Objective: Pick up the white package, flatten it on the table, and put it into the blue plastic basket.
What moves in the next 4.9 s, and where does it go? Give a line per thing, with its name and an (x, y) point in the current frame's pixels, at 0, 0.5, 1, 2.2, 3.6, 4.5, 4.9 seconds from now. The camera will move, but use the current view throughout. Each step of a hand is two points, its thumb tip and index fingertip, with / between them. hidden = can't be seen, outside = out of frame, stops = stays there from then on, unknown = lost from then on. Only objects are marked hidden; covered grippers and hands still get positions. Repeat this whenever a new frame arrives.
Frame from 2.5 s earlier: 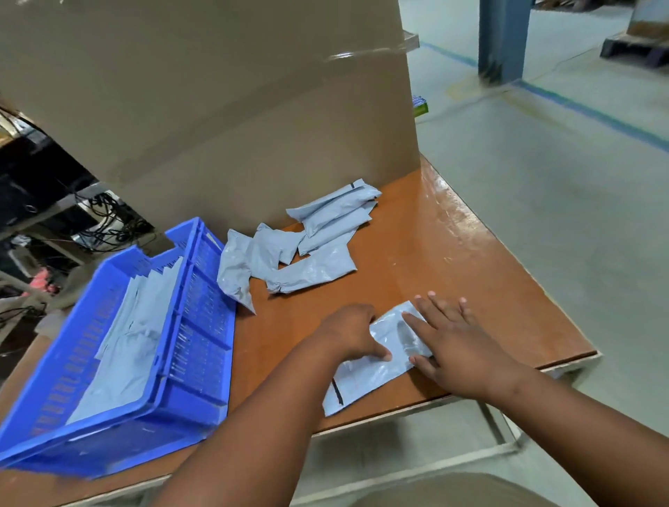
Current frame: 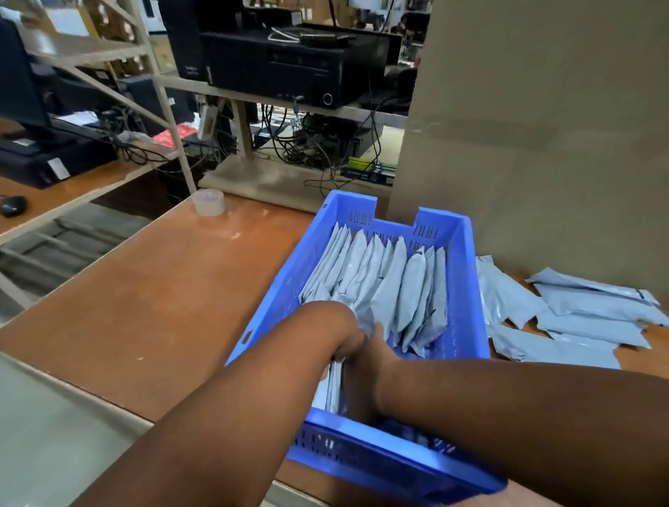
white plastic package: (554, 350) (554, 350) (554, 350) (623, 445) outside outside outside

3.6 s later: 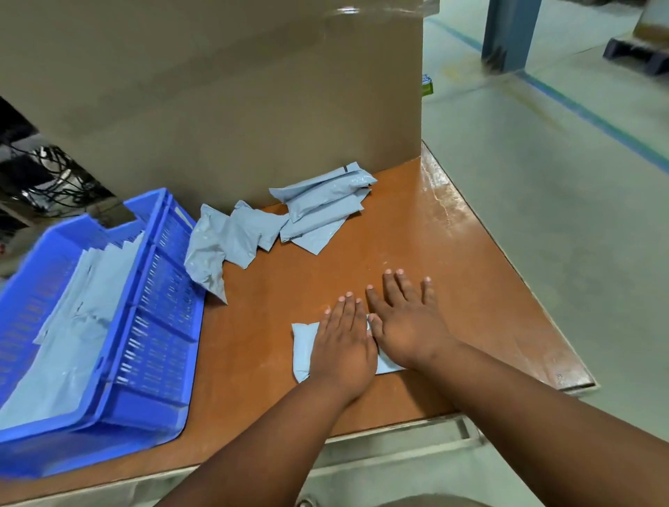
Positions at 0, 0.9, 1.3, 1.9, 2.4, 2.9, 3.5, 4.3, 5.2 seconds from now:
white plastic package: (361, 348) (348, 355) (339, 350) (350, 352) (357, 346) (350, 347) (358, 344) (253, 306) (56, 386)
left hand: (368, 327)/(359, 297) (324, 341)/(312, 313) (317, 390)/(311, 346) (326, 387)/(320, 345) (373, 371)/(371, 329) (335, 369)/(322, 328) (353, 356)/(342, 316) (255, 296)/(230, 298) (78, 367)/(71, 371)
right hand: (372, 310)/(370, 282) (336, 338)/(332, 310) (330, 385)/(326, 338) (345, 391)/(342, 344) (385, 370)/(379, 328) (366, 356)/(363, 317) (366, 350)/(372, 307) (297, 310)/(296, 271) (57, 377)/(78, 345)

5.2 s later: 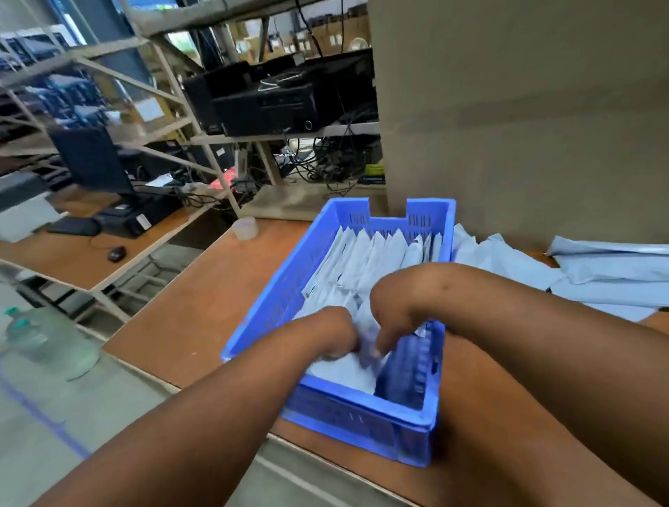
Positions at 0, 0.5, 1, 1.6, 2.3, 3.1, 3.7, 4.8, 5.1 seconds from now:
white plastic package: (355, 355) (343, 373) (337, 369) hidden hidden hidden hidden hidden hidden
flat white plastic package: (627, 312) (627, 312) (627, 312) (627, 312) (627, 312) (632, 392) (647, 464) (620, 486) (635, 495)
rectangular white plastic package: (612, 293) (612, 293) (612, 293) (612, 293) (612, 293) (630, 353) (596, 384) (623, 371) (623, 371)
left hand: (359, 342)/(345, 339) (336, 355)/(327, 372) (332, 346)/(326, 346) (395, 307)/(379, 307) outside/(651, 328) (600, 392)/(599, 394) (551, 457)/(565, 463) (550, 479)/(547, 426) outside
right hand: (375, 353)/(403, 333) (365, 413)/(367, 374) (357, 376)/(352, 347) (395, 327)/(406, 312) outside outside/(667, 377) (657, 435)/(632, 382) (651, 490)/(647, 437) outside

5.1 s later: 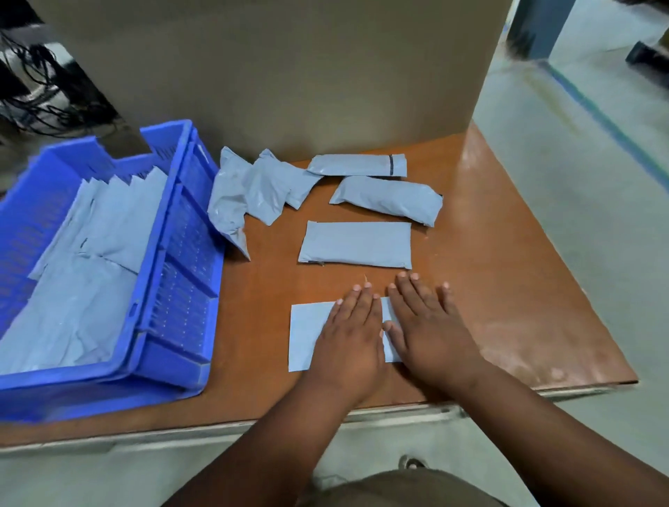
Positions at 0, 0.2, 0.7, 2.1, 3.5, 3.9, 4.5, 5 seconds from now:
flat white plastic package: (355, 332) (360, 333) (361, 332) (355, 333) (348, 333) (365, 332) (361, 337) (150, 239)
left hand: (379, 328)/(376, 292) (385, 327)/(378, 293) (364, 328)/(353, 287) (373, 380)/(377, 332) (295, 338)/(273, 300) (336, 341)/(321, 301) (376, 313)/(358, 306) (145, 193)/(136, 192)
right hand: (390, 321)/(395, 287) (391, 320)/(395, 284) (384, 317)/(386, 283) (395, 370)/(390, 327) (376, 343)/(388, 294) (390, 334)/(399, 289) (435, 347)/(426, 308) (187, 272)/(169, 227)

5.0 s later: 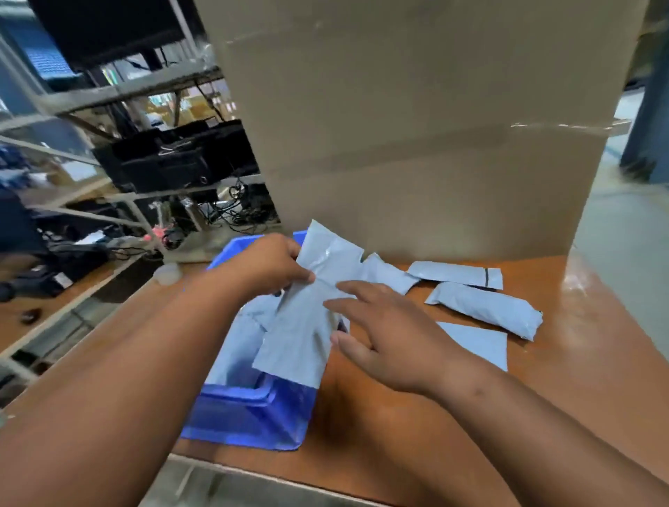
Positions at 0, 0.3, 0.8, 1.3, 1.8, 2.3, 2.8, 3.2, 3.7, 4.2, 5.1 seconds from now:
flat white plastic package: (306, 308) (222, 314) (230, 359) (228, 365) (219, 364) (228, 356) hidden hidden hidden hidden hidden
rectangular white plastic package: (473, 343) (473, 343) (473, 343) (473, 343) (473, 343) (473, 343) (473, 343) (451, 344) (444, 419) (443, 424) (447, 418)
left hand: (308, 279)/(304, 277) (228, 289)/(218, 290) (239, 358)/(232, 358) (229, 347)/(221, 356) (236, 344)/(212, 351) (248, 323)/(231, 325) (372, 277)/(358, 281) (462, 360)/(459, 323) (455, 434)/(450, 395) (465, 415)/(456, 379) (420, 401)/(415, 370)
right hand: (337, 333)/(327, 303) (238, 315)/(231, 304) (238, 368)/(254, 354) (243, 399)/(259, 374) (238, 399)/(254, 393) (232, 379)/(253, 371) (391, 291)/(393, 283) (462, 367)/(466, 336) (469, 415)/(466, 393) (470, 398)/(467, 371) (427, 398)/(425, 371)

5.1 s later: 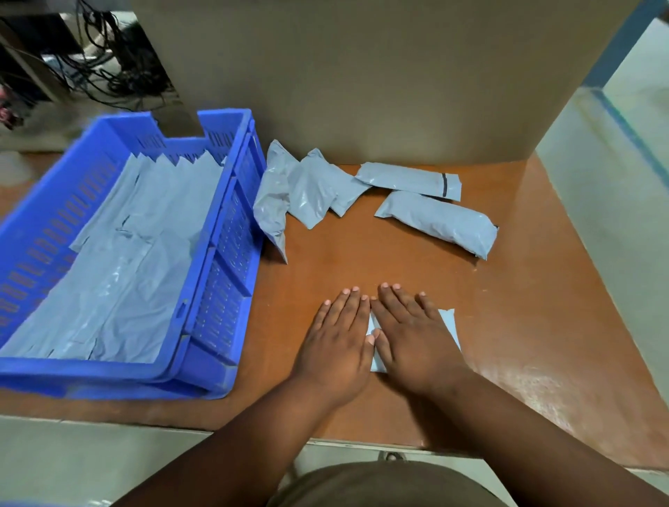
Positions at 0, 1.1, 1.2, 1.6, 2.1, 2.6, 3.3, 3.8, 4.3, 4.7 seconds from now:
rectangular white plastic package: (392, 340) (386, 339) (385, 338) (392, 338) (320, 241) (131, 268) (195, 305) (179, 307) hidden hidden
puffy white plastic package: (439, 221) (439, 221) (439, 221) (439, 221) (439, 221) (439, 221) (439, 221) (439, 221) (422, 215) (408, 211)
left hand: (369, 332)/(364, 297) (415, 385)/(417, 334) (413, 386)/(416, 335) (391, 370)/(398, 307) (337, 256)/(315, 261) (84, 242)/(45, 248) (131, 338)/(124, 338) (112, 330)/(109, 323) (174, 220)/(168, 203) (372, 235)/(362, 224)
right hand: (377, 329)/(375, 297) (427, 383)/(430, 331) (425, 384)/(428, 334) (414, 370)/(414, 312) (357, 232)/(348, 228) (102, 194)/(62, 192) (175, 277)/(166, 282) (157, 275)/(150, 271) (188, 209)/(182, 187) (408, 230)/(408, 210)

